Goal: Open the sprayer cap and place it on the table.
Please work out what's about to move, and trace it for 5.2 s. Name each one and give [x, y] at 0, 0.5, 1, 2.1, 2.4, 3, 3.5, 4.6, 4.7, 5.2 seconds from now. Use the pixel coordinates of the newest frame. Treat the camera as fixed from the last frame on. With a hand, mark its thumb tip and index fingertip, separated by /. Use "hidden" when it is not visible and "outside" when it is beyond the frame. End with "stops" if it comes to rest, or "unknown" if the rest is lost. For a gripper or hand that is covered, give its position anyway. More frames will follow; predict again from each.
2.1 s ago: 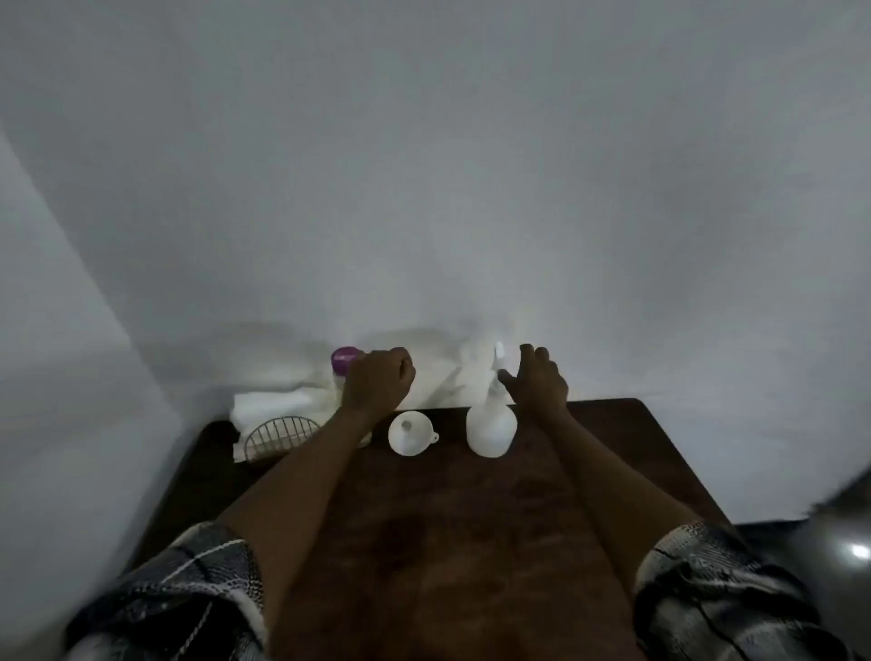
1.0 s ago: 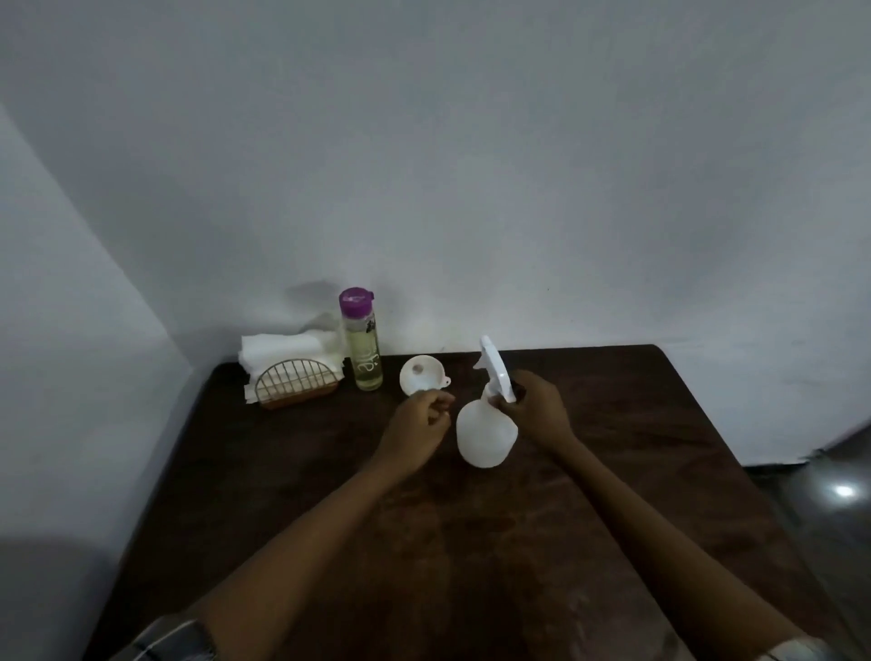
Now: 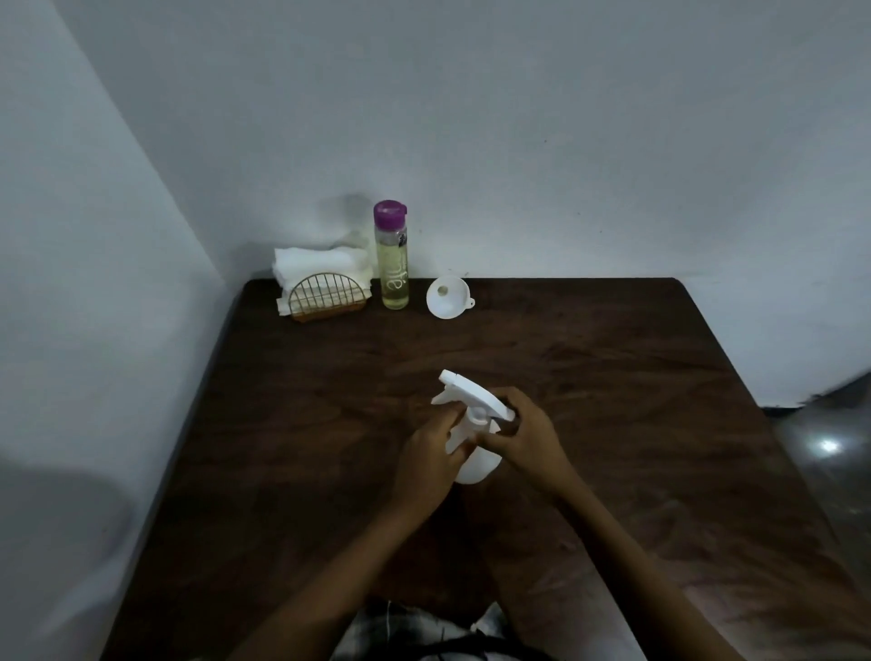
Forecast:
white trigger sprayer cap with tube: [475, 397] [476, 396] [474, 398] [475, 398] [474, 399] [472, 401] [473, 400] [472, 400] [471, 401] [497, 361]
right hand: [471, 432]/[478, 403] [468, 420]/[480, 403] [474, 429]/[476, 402] [472, 440]/[479, 401] [468, 440]/[479, 403] [465, 438]/[479, 403] [467, 445]/[478, 406] [476, 424]/[474, 403] [474, 427]/[473, 404] [489, 399]/[497, 373]

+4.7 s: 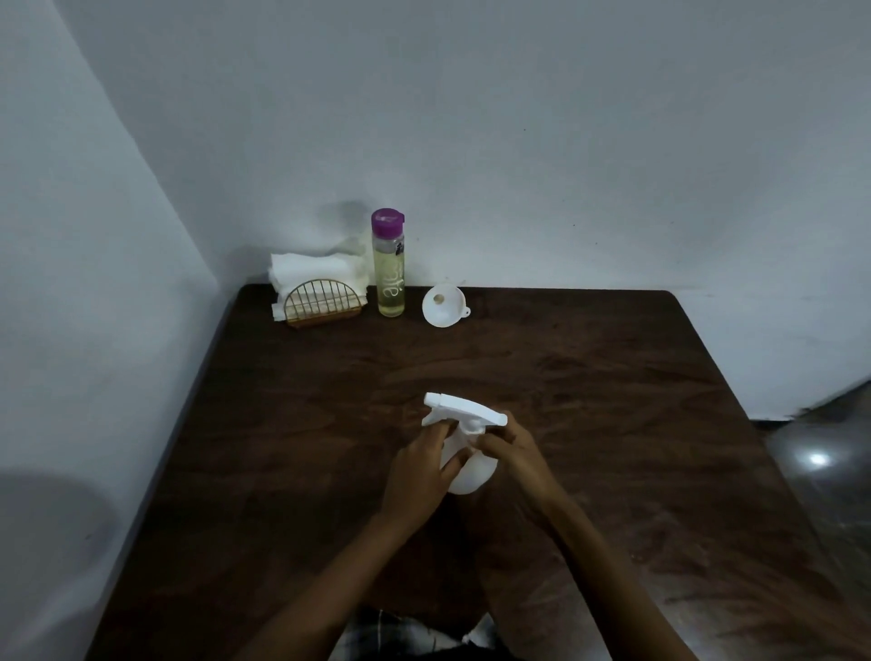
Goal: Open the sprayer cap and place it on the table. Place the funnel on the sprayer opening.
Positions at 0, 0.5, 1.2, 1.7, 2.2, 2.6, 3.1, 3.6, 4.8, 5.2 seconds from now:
white trigger sprayer cap with tube: [465, 410] [492, 370] [649, 333] [724, 311] [570, 411] stops
white plastic funnel: [444, 305] [444, 305] [444, 305] [444, 305] [444, 305] [444, 305] [444, 305] [444, 305] [473, 350] [478, 391]
left hand: [467, 443]/[457, 421] [473, 438]/[462, 411] [473, 442]/[465, 410] [473, 444]/[464, 412] [475, 446]/[465, 414] [470, 449]/[459, 415] [431, 381]/[432, 361] [418, 306]/[413, 291] [440, 343]/[437, 324] [445, 384]/[444, 359]
right hand: [468, 436]/[468, 413] [484, 409]/[492, 383] [620, 345]/[619, 329] [682, 319]/[685, 317] [553, 436]/[565, 438] [549, 432]/[564, 434] [522, 361]/[527, 362] [461, 319]/[475, 296] [521, 342]/[503, 324] [526, 389]/[508, 370]

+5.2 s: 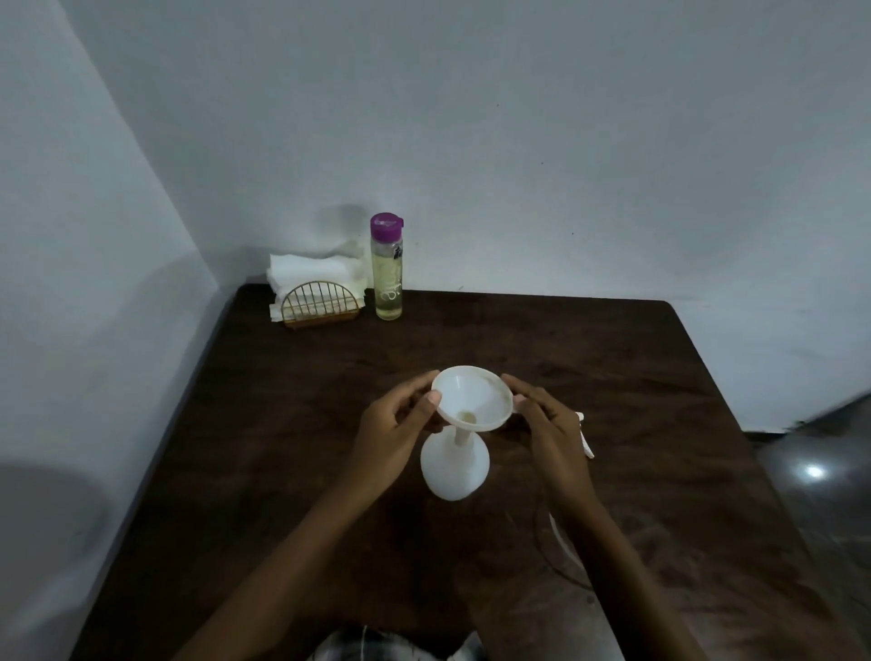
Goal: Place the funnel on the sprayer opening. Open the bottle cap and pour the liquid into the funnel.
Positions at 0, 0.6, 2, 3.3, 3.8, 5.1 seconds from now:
clear bottle of yellow liquid: hidden hidden [388, 274] [574, 331] [572, 502] [573, 503]
purple bottle cap: hidden hidden [386, 227] [555, 247] [564, 401] [580, 426]
left hand: [438, 391]/[438, 365] [442, 399]/[442, 371] [387, 257]/[361, 223] [569, 275]/[554, 226] [612, 427]/[602, 387] [594, 459]/[589, 371]
right hand: [518, 398]/[502, 378] [520, 399]/[503, 377] [429, 286]/[424, 280] [546, 348]/[557, 294] [535, 510]/[542, 441] [527, 494]/[552, 429]

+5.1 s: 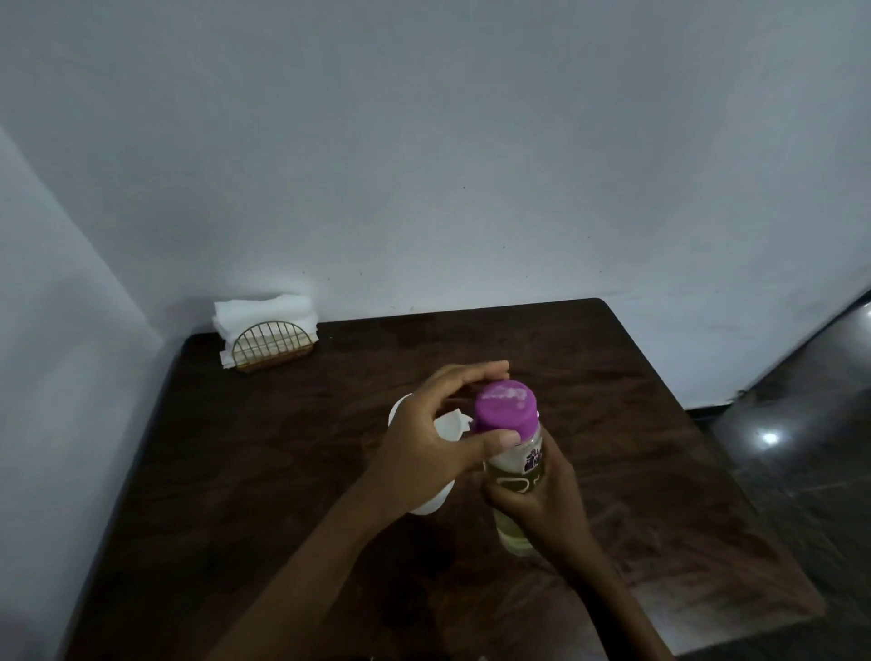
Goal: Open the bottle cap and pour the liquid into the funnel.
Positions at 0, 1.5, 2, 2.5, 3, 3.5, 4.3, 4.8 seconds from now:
clear bottle of yellow liquid: [514, 481] [509, 476] [519, 474] [514, 471] [497, 472] [487, 457] [513, 450] [510, 453]
purple bottle cap: [506, 409] [489, 404] [501, 393] [493, 395] [463, 402] [448, 391] [348, 455] [329, 492]
left hand: [521, 436]/[509, 361] [490, 443]/[527, 366] [484, 405]/[499, 367] [518, 418]/[517, 363] [501, 400]/[476, 379] [477, 370]/[450, 371] [366, 473]/[340, 427] [375, 519]/[317, 452]
right hand: [477, 483]/[494, 421] [467, 480]/[485, 427] [477, 476]/[498, 423] [468, 475]/[492, 421] [457, 476]/[472, 428] [440, 472]/[465, 421] [470, 464]/[492, 427] [476, 471]/[493, 434]

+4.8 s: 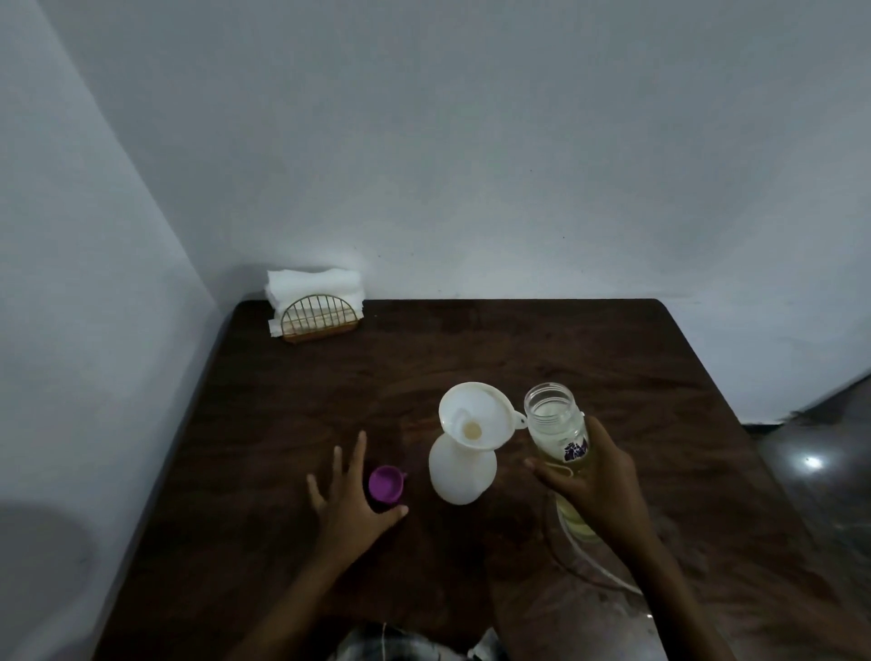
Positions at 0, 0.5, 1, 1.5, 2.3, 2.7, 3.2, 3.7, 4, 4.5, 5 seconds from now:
clear bottle of yellow liquid: [566, 458] [570, 434] [578, 433] [580, 430] [585, 429] stops
left hand: [412, 503]/[359, 430] [508, 463]/[456, 351] [503, 444]/[457, 354] stops
right hand: [526, 471]/[550, 436] [537, 461]/[560, 430] [545, 452]/[558, 411] [543, 449]/[551, 395] [545, 449]/[552, 396] [547, 450]/[554, 397] [545, 447]/[553, 395] [548, 451]/[554, 396] stops

